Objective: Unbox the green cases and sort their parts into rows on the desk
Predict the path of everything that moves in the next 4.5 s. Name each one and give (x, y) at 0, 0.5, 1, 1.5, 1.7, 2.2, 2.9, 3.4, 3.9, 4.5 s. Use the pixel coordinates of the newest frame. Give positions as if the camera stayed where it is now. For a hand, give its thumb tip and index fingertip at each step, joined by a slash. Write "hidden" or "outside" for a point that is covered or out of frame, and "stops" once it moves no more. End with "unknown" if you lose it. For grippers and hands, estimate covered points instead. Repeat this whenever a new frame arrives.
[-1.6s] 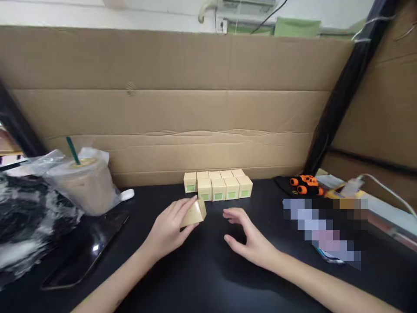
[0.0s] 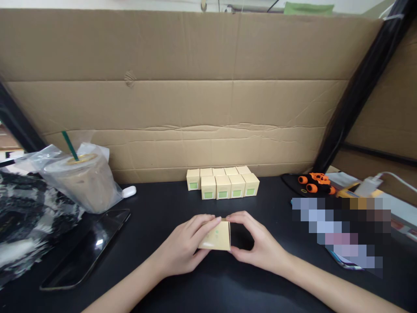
small yellow carton: (217, 236) (211, 233) (208, 231) (211, 235) (215, 236) (216, 233) (215, 231) (196, 209) (209, 224) (212, 231)
green case lid: hidden hidden hidden hidden (216, 233) (223, 238) (233, 230) (236, 223) (232, 223) (232, 223)
clear case base with yellow sticker: hidden hidden hidden hidden hidden hidden (223, 223) (234, 234) hidden hidden
small yellow loop: hidden hidden hidden hidden (217, 235) (225, 239) (242, 226) (241, 215) hidden hidden
left hand: (206, 242)/(223, 220) (202, 243)/(215, 216) (195, 242)/(214, 220) (202, 243)/(217, 230) (207, 242)/(213, 238) (208, 241)/(213, 243) (203, 235)/(218, 231) (199, 214)/(189, 191) (209, 221)/(198, 213) (212, 225)/(203, 221)
right hand: (235, 246)/(227, 224) (236, 240)/(238, 225) (234, 271)/(226, 261) (236, 281)/(221, 241) (240, 267)/(220, 243) (232, 239)/(235, 235) (243, 227)/(239, 228) (241, 214)/(239, 219) (232, 253)/(228, 240) (231, 247)/(222, 247)

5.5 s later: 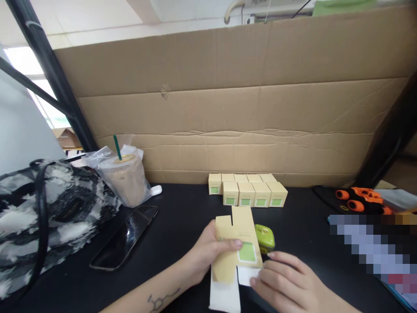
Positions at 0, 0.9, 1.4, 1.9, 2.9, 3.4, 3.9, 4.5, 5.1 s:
small yellow carton: (236, 248) (183, 203) (184, 188) (178, 198) stops
green case lid: (265, 236) (263, 235) (260, 240) (253, 255) (260, 265) (257, 261) (253, 265) (255, 266) (257, 278)
clear case base with yellow sticker: (263, 249) (257, 245) (254, 251) (253, 269) (233, 232) stops
white rounded insert: hidden hidden hidden hidden (251, 278) (246, 265) (247, 278) (252, 280) (246, 288)
small yellow loop: (264, 231) (264, 232) (260, 235) (258, 250) (270, 256) (264, 254) hidden hidden (262, 266)
left hand: (244, 244)/(239, 227) (181, 205)/(183, 206) (192, 198)/(195, 197) (253, 279)/(246, 247) (240, 239)/(269, 287) (256, 266)/(246, 263) (273, 290)/(259, 256) (277, 292)/(264, 253) outside/(263, 266)
right hand: (269, 293)/(246, 289) (263, 243)/(261, 221) (260, 249)/(254, 229) (255, 250)/(253, 254) (273, 256)/(263, 259) (263, 282)/(255, 252) (271, 294)/(248, 263) (275, 295)/(253, 274) outside/(245, 269)

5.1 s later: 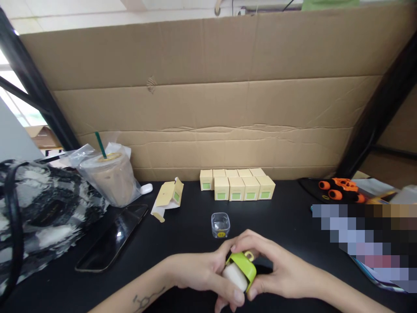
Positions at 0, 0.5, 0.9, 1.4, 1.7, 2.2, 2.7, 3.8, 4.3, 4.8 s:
green case lid: (244, 267) (267, 203) (258, 214) (252, 222) (261, 213) (248, 251) (242, 246) (259, 262) (267, 221) (258, 223)
white rounded insert: (235, 277) (236, 206) (241, 216) (237, 224) stops
small yellow loop: (249, 256) (255, 241) (259, 232) (263, 223) (274, 217) (263, 250) (253, 245) (271, 261) (246, 236) (265, 220)
left hand: outside/(251, 255) (247, 218)/(239, 208) (248, 227)/(244, 217) (242, 233)/(241, 224) (248, 219)/(242, 198) (253, 244)/(252, 246) (253, 247)/(251, 248) (262, 257)/(256, 258) (244, 234)/(238, 229) (262, 215)/(260, 211)
right hand: (251, 306)/(233, 260) (265, 203)/(265, 195) (254, 223)/(254, 208) (250, 232)/(248, 213) (256, 223)/(258, 203) (251, 270)/(244, 236) (251, 246)/(256, 252) (259, 267)/(247, 250) (273, 227)/(273, 221) (269, 234)/(258, 200)

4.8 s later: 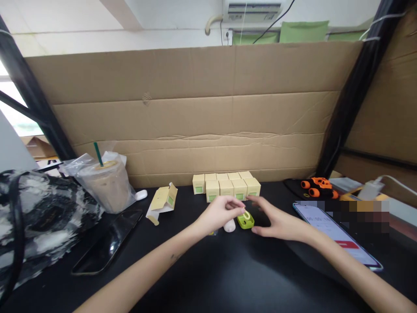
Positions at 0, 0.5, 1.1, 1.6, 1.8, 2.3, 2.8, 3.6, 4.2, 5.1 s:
small yellow carton: (212, 191) (212, 191) (212, 191) (212, 191) (212, 191) (208, 194) (221, 244) (222, 247) (215, 241) (217, 249)
clear case base with yellow sticker: (212, 232) (212, 232) (211, 224) stops
small yellow loop: (246, 214) (262, 214) (260, 216) (258, 220) stops
left hand: (247, 212)/(245, 209) (266, 211)/(255, 193) (214, 238)/(206, 207) (216, 244)/(211, 209) (210, 219)/(202, 203) (195, 207)/(197, 206) (225, 262)/(227, 222) (215, 256)/(225, 229) (210, 251)/(218, 233) (215, 259)/(217, 259)
right hand: (254, 229)/(245, 200) (259, 218)/(258, 214) (259, 223)/(258, 217) (255, 232)/(247, 213) (242, 204)/(238, 194) (206, 197)/(203, 188) (230, 259)/(225, 223) (235, 252)/(230, 234) (240, 266)/(233, 264) (239, 251)/(235, 251)

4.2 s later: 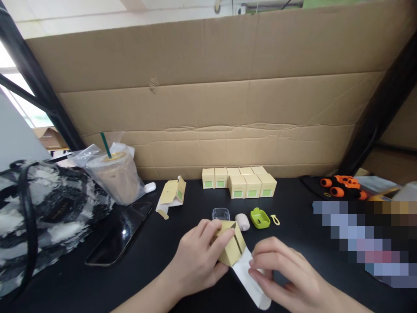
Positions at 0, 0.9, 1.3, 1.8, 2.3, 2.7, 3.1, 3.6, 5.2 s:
small yellow carton: (231, 244) (234, 254) (226, 242) (218, 227) (225, 230) (227, 234) (222, 231) (229, 242) hidden
green case lid: hidden (245, 254) (275, 216) (253, 251) hidden hidden hidden (256, 247) (253, 251)
clear case base with yellow sticker: hidden hidden (271, 229) (250, 266) hidden hidden hidden hidden (253, 267)
left hand: (224, 252)/(233, 234) (230, 262)/(233, 263) (224, 260)/(211, 217) (217, 217)/(209, 211) (224, 223)/(218, 220) (225, 226)/(219, 224) (215, 212)/(219, 219) (227, 227)/(217, 220) unknown
right hand: (259, 272)/(252, 271) (259, 256)/(253, 256) (284, 211)/(278, 212) (257, 254)/(246, 231) (261, 271)/(236, 258) (263, 275)/(237, 262) (256, 287)/(250, 291) (255, 292)/(236, 282) (258, 252)/(255, 248)

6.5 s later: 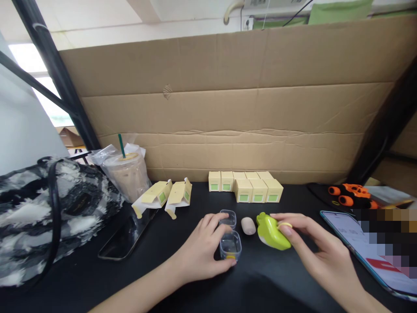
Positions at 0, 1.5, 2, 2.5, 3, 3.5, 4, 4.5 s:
green case lid: (274, 232) (252, 255) (251, 260) (248, 256) (261, 272) (283, 228) (280, 244) (264, 269)
clear case base with yellow sticker: (230, 246) (217, 225) stops
white rounded insert: (265, 239) (241, 253) (242, 262) (244, 264) (248, 277) (241, 239) (236, 225) (237, 225)
left hand: (234, 264)/(236, 236) (250, 263)/(241, 249) (258, 272)/(254, 249) (263, 273)/(257, 247) (261, 294)/(262, 265) (248, 255)/(245, 232) (238, 234)/(241, 221) (267, 266)/(263, 269)
right hand: (283, 229)/(279, 228) (256, 270)/(250, 245) (260, 278)/(245, 255) (260, 284)/(243, 244) (261, 302)/(251, 261) (279, 234)/(277, 213) (283, 255)/(283, 246) (264, 287)/(255, 238)

